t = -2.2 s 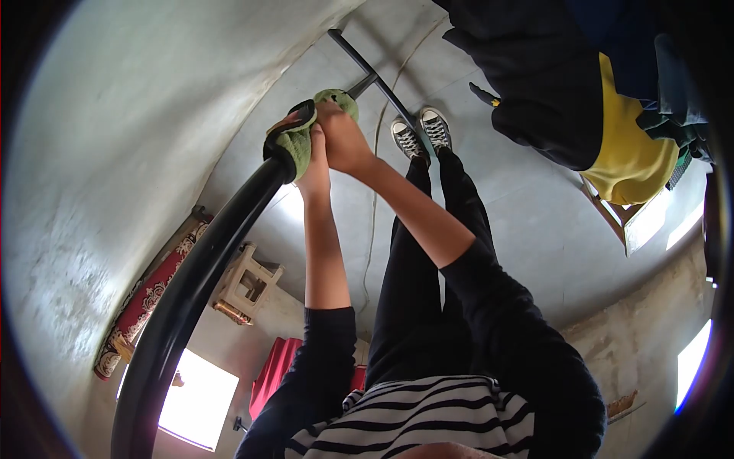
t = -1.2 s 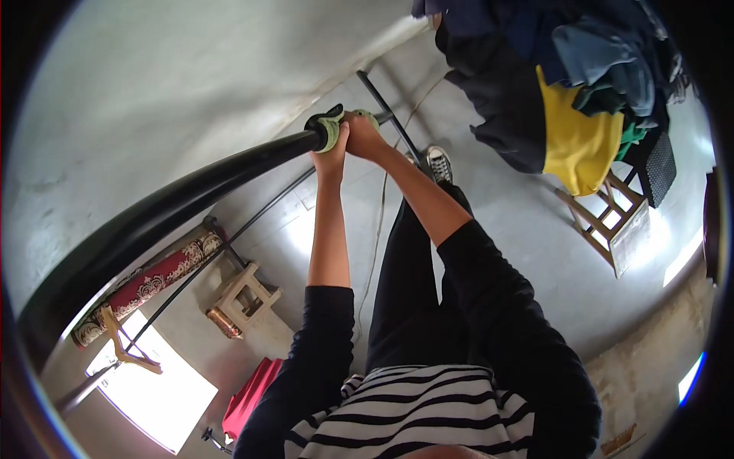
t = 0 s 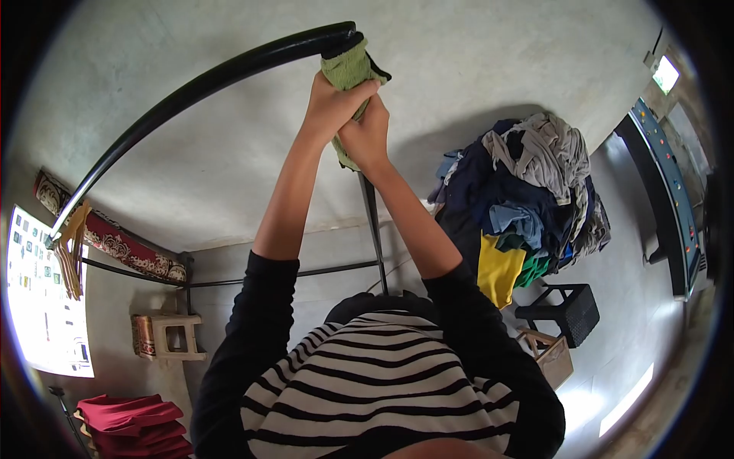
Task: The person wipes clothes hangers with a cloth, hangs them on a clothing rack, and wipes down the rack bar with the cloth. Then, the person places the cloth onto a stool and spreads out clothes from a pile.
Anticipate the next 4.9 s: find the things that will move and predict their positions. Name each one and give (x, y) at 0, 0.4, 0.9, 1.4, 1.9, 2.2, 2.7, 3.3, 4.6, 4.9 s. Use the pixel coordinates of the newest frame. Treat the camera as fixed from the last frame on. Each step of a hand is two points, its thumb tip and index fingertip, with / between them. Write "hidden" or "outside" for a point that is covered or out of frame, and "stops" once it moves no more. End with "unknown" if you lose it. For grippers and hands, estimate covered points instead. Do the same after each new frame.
green cloth with black edging: (352, 83) (351, 67) (353, 70) (348, 87) (353, 97) (352, 99) (357, 161) (371, 228) (375, 237) (376, 241)
left hand: (376, 82)/(369, 72) (374, 68)/(367, 52) (368, 75)/(364, 66) (379, 66)/(376, 57) (375, 88)/(371, 84) (376, 89)/(374, 85) (376, 153)/(372, 151) (382, 222)/(379, 217) (380, 238)/(378, 231) (382, 241)/(379, 234)
right hand: (338, 107)/(346, 92) (333, 92)/(345, 75) (340, 98)/(344, 85) (333, 103)/(336, 95) (332, 114)/(342, 93) (332, 112)/(341, 97) (347, 165)/(354, 150) (362, 230)/(365, 230) (370, 238)/(372, 236) (369, 244)/(371, 242)

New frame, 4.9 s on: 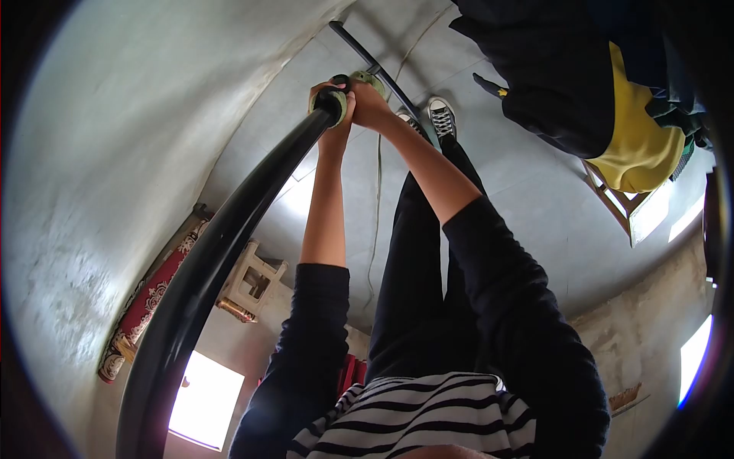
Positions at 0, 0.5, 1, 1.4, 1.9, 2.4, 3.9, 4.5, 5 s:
green cloth with black edging: (343, 95) (337, 100) (330, 107) (275, 156) (128, 423) hidden hidden hidden hidden
left hand: (353, 94)/(337, 85) (349, 99)/(332, 92) (343, 105)/(321, 95) (291, 151)/(254, 141) unknown
right hand: (335, 105)/(336, 95) (326, 108)/(325, 96) (323, 114)/(323, 103) (285, 166)/(280, 146) (165, 387)/(124, 359) unknown

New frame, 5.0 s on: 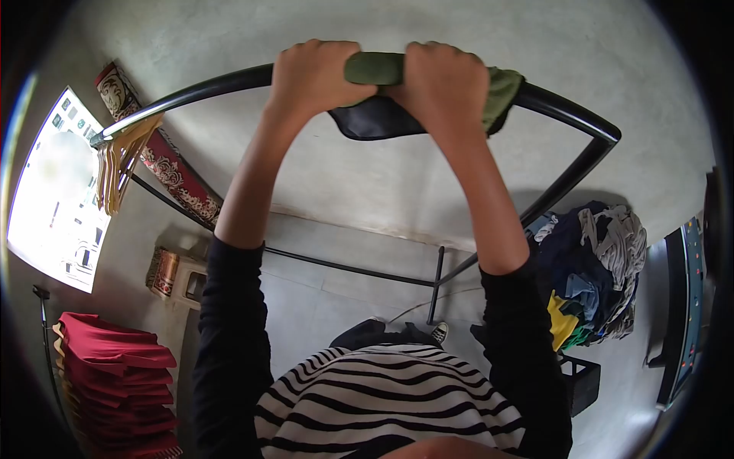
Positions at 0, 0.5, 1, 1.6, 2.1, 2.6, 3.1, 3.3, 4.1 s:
green cloth with black edging: (396, 83) (284, 86) (410, 83) (562, 117) (388, 78) (190, 105) (167, 114) (189, 103) (167, 111)
left hand: (364, 80)/(348, 69) (253, 91)/(239, 83) (360, 71)/(351, 67) (528, 104)/(525, 96) (348, 78)/(344, 67) (169, 107)/(164, 93) (152, 114)/(147, 105) (175, 106)/(169, 93) (159, 110)/(154, 101)
right hand: (396, 82)/(421, 75) (282, 79)/(280, 82) (402, 81)/(426, 74) (554, 110)/(575, 108) (397, 71)/(405, 65) (188, 96)/(183, 99) (165, 105)/(162, 106) (192, 99)/(189, 95) (170, 100)/(162, 103)

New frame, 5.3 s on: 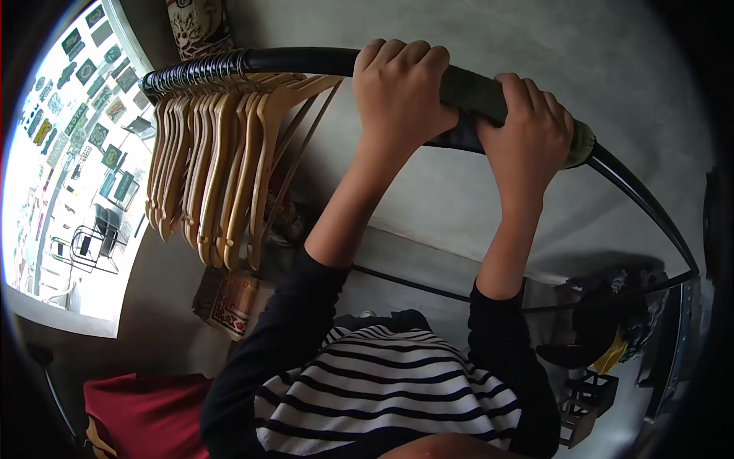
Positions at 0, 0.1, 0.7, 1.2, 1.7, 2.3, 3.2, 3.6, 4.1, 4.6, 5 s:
green cloth with black edging: (482, 106) (477, 102) (394, 84) (591, 165) (669, 237) (665, 235) (690, 265) (691, 274) (684, 271) (643, 286) (645, 282)
left hand: (432, 89)/(431, 77) (426, 85)/(428, 69) (352, 69)/(354, 49) (564, 144)/(571, 139) (657, 227)/(661, 230) (661, 224)/(667, 222) (684, 255)/(687, 258) (687, 264)/(691, 265) (682, 292)/(687, 291) (651, 289)/(655, 263) (648, 289)/(652, 282)
right hand: (495, 107)/(504, 88) (494, 103)/(501, 89) (426, 76)/(425, 78) (597, 159)/(607, 155) (664, 228)/(673, 226) (664, 226)/(670, 225) (686, 254)/(690, 254) (692, 263)/(695, 261) (684, 285)/(682, 280) (633, 285)/(633, 283) (639, 280)/(638, 283)

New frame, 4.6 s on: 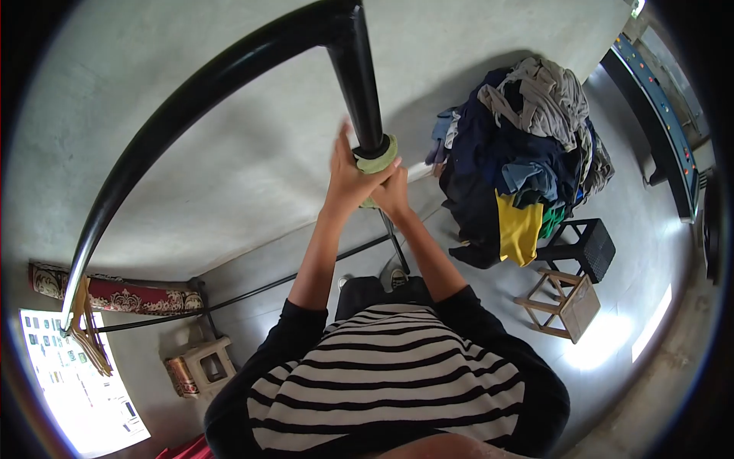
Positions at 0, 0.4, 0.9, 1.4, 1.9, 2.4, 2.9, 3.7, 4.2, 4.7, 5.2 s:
green cloth with black edging: (377, 161) (369, 155) (388, 202) (389, 214) (388, 212) (385, 211) (391, 217) (387, 216) (386, 208) (385, 209) (379, 172)
left hand: (391, 156)/(334, 116) (385, 161)/(383, 140) (394, 207)/(390, 192) (396, 215)/(391, 202) (393, 214)/(390, 203) (392, 214)/(387, 203) (395, 220)/(390, 212) (396, 218)/(388, 211) (392, 211)/(386, 203) (393, 210)/(383, 200) (394, 174)/(384, 164)
right hand: (361, 173)/(371, 164) (352, 163)/(366, 163) (374, 207)/(379, 205) (381, 216)/(384, 215) (380, 215)/(383, 212) (380, 216)/(384, 214) (384, 219)/(385, 214) (381, 220)/(382, 214) (378, 212)/(381, 209) (380, 211)/(382, 210) (368, 184)/(376, 180)

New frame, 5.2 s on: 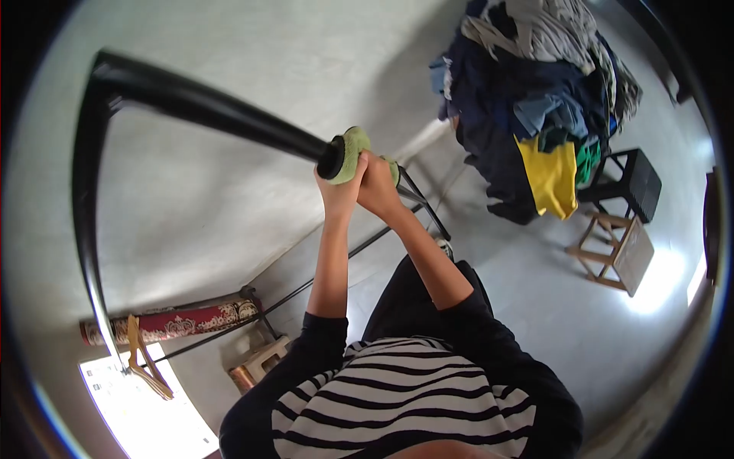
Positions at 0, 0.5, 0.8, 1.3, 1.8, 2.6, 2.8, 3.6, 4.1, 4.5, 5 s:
green cloth with black edging: (350, 156) (201, 76) (144, 76) (109, 241) (120, 313) (108, 294) (105, 227) (114, 322) (121, 340) (122, 349) (124, 352)
left hand: (364, 154)/(352, 145) (209, 64)/(201, 49) (190, 194)/(183, 147) (85, 311)/(73, 306) (99, 333)/(98, 319) (88, 292)/(96, 291) (77, 229)/(92, 230) (103, 323)/(102, 321) (116, 350)/(111, 346) (120, 356)/(113, 356) (125, 359)/(117, 358)
right hand: (342, 172)/(351, 164) (199, 122)/(212, 82) (133, 99)/(110, 66) (100, 266)/(103, 260) (115, 326)/(115, 326) (99, 281)/(98, 283) (100, 203)/(80, 194) (104, 321)/(104, 322) (115, 349)/(112, 349) (119, 359)/(114, 355) (121, 362)/(113, 359)

